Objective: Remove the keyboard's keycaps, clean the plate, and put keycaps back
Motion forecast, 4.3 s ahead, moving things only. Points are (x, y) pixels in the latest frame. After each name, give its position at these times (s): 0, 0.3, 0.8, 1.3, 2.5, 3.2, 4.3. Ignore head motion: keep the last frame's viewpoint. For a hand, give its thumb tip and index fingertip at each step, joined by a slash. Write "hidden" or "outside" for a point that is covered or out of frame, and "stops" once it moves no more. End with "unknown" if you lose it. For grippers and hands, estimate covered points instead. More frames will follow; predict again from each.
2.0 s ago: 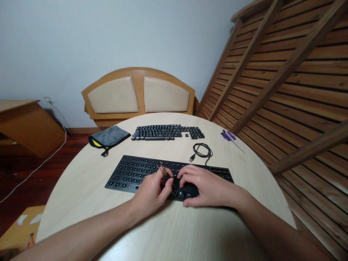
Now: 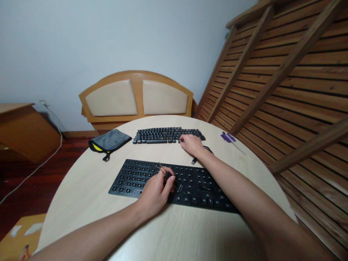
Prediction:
wire keycap puller: (168, 176) (168, 176) (167, 176) (175, 183) (171, 184) (171, 181) (171, 179)
black keycap: (187, 199) (187, 199) (187, 199) (187, 199) (186, 202) (191, 156) (183, 140)
left hand: (172, 176)/(173, 177) (172, 176)/(173, 176) (173, 175)/(173, 177) (181, 186)/(180, 185) (179, 184)/(177, 186) (178, 181)/(178, 184) (178, 178)/(178, 182)
right hand: (182, 142)/(181, 141) (180, 142)/(178, 140) (185, 149)/(184, 143) (199, 214)/(194, 195) (188, 207)/(191, 202) (191, 158)/(192, 157) (185, 142)/(183, 140)

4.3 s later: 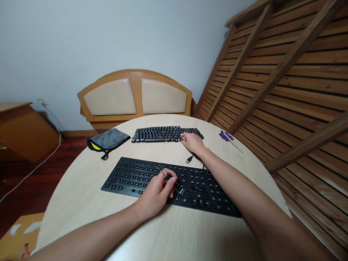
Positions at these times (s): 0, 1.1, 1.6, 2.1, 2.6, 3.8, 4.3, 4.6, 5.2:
black keyboard base: (168, 184) (162, 184) (159, 182) stops
wire keycap puller: (169, 177) (167, 180) (165, 183) (166, 182) (165, 181) (161, 174) stops
black keycap: (194, 202) (194, 202) (187, 200) (180, 199) (180, 199) (189, 161) (186, 137) (185, 138) (184, 139)
left hand: (176, 176)/(176, 180) (174, 179)/(174, 183) (171, 182)/(173, 187) (172, 179)/(173, 186) (173, 178)/(173, 185) (167, 170)/(168, 174) stops
right hand: (183, 141)/(182, 138) (195, 217)/(181, 177) (181, 208)/(179, 195) (179, 206)/(183, 202) (179, 205)/(184, 201) (188, 164)/(188, 161) (188, 140)/(187, 137) (188, 140)/(186, 138) (186, 140)/(184, 138)

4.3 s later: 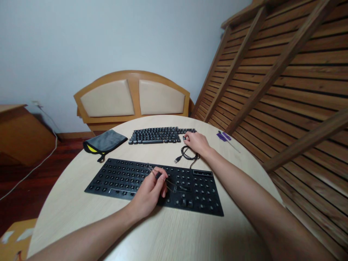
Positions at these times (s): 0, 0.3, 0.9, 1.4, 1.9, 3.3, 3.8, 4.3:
wire keycap puller: (158, 175) (159, 175) (159, 176) (159, 176) (164, 181) (165, 187) (161, 180) (163, 181)
black keycap: (184, 202) (184, 202) (184, 202) (184, 202) (184, 202) (181, 202) (183, 196) (188, 141)
left hand: (167, 172)/(166, 177) (167, 172)/(167, 177) (166, 173)/(167, 178) (166, 173)/(166, 178) (170, 179)/(170, 184) (172, 184)/(173, 191) (169, 177)/(169, 182) (169, 180)/(170, 184)
right hand: (186, 141)/(185, 138) (186, 141)/(184, 139) (184, 141)/(182, 139) (183, 141)/(181, 139) (191, 163)/(191, 164) (179, 210)/(183, 203) (183, 204)/(186, 196) (189, 143)/(189, 141)

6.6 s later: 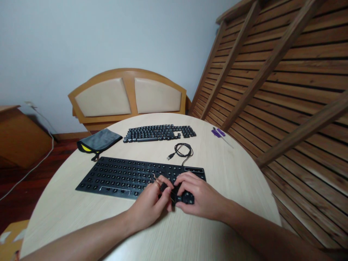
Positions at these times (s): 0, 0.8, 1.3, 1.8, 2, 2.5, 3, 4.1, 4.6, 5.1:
wire keycap puller: (163, 187) (157, 178) (155, 176) (155, 176) (155, 176) (153, 173) (156, 171) (214, 135) stops
black keycap: (178, 199) (186, 156) (184, 137) (184, 136) (183, 136) (183, 136) (182, 136) hidden hidden hidden
left hand: (171, 187)/(172, 191) (164, 178)/(166, 183) (164, 177)/(166, 180) (165, 176)/(166, 181) (164, 176)/(166, 181) (163, 173)/(165, 174) (159, 171)/(162, 168) (163, 189)/(167, 173) (163, 190)/(168, 175) (166, 193)/(172, 177)
right hand: (179, 204)/(180, 199) (185, 160)/(185, 156) (184, 139)/(183, 138) (183, 138)/(183, 137) (183, 137)/(182, 136) (176, 142)/(176, 141) (168, 178)/(163, 173) (218, 140)/(219, 141) (216, 141)/(218, 141) (182, 163)/(179, 151)

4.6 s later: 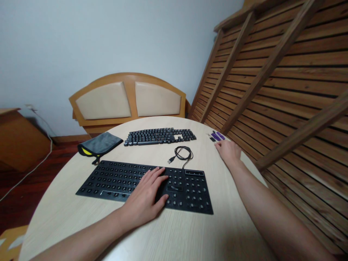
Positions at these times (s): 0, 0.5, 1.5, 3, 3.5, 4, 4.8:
black keyboard base: (147, 186) (151, 189) (165, 189) (178, 183) stops
left hand: (164, 195)/(169, 179) (167, 197)/(173, 181) (149, 210)/(157, 167) (150, 177)/(154, 162) (152, 179)/(156, 165) (140, 160)/(141, 153) (111, 152)/(112, 150)
right hand: (216, 144)/(218, 145) (182, 166)/(180, 155) (190, 200)/(174, 170) (201, 187)/(186, 164) (201, 187)/(186, 164) unknown

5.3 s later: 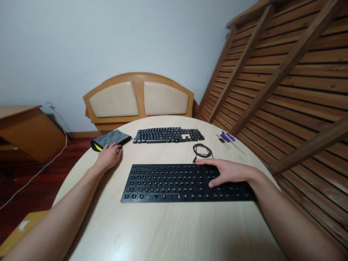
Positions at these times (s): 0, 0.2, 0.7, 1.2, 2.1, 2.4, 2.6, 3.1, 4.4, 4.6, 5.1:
purple cleaning cloth: (228, 137) (228, 137) (227, 137) (228, 136) (194, 139) (166, 171) (153, 164) (143, 167) (132, 171) (128, 171) (134, 172)
left hand: (121, 150)/(121, 148) (125, 150)/(124, 147) (129, 153)/(128, 149) (130, 153)/(129, 149) (150, 153)/(150, 147) (166, 169)/(165, 167) (154, 162)/(152, 163) (145, 168)/(150, 169) (129, 173)/(137, 172) (124, 173)/(129, 173) (131, 171)/(139, 169)
right hand: (210, 187)/(195, 164) (209, 153)/(205, 149) (230, 136)/(233, 140) (230, 137)/(231, 137) (198, 138)/(201, 134) (170, 170)/(172, 168) (170, 178)/(170, 169) unknown

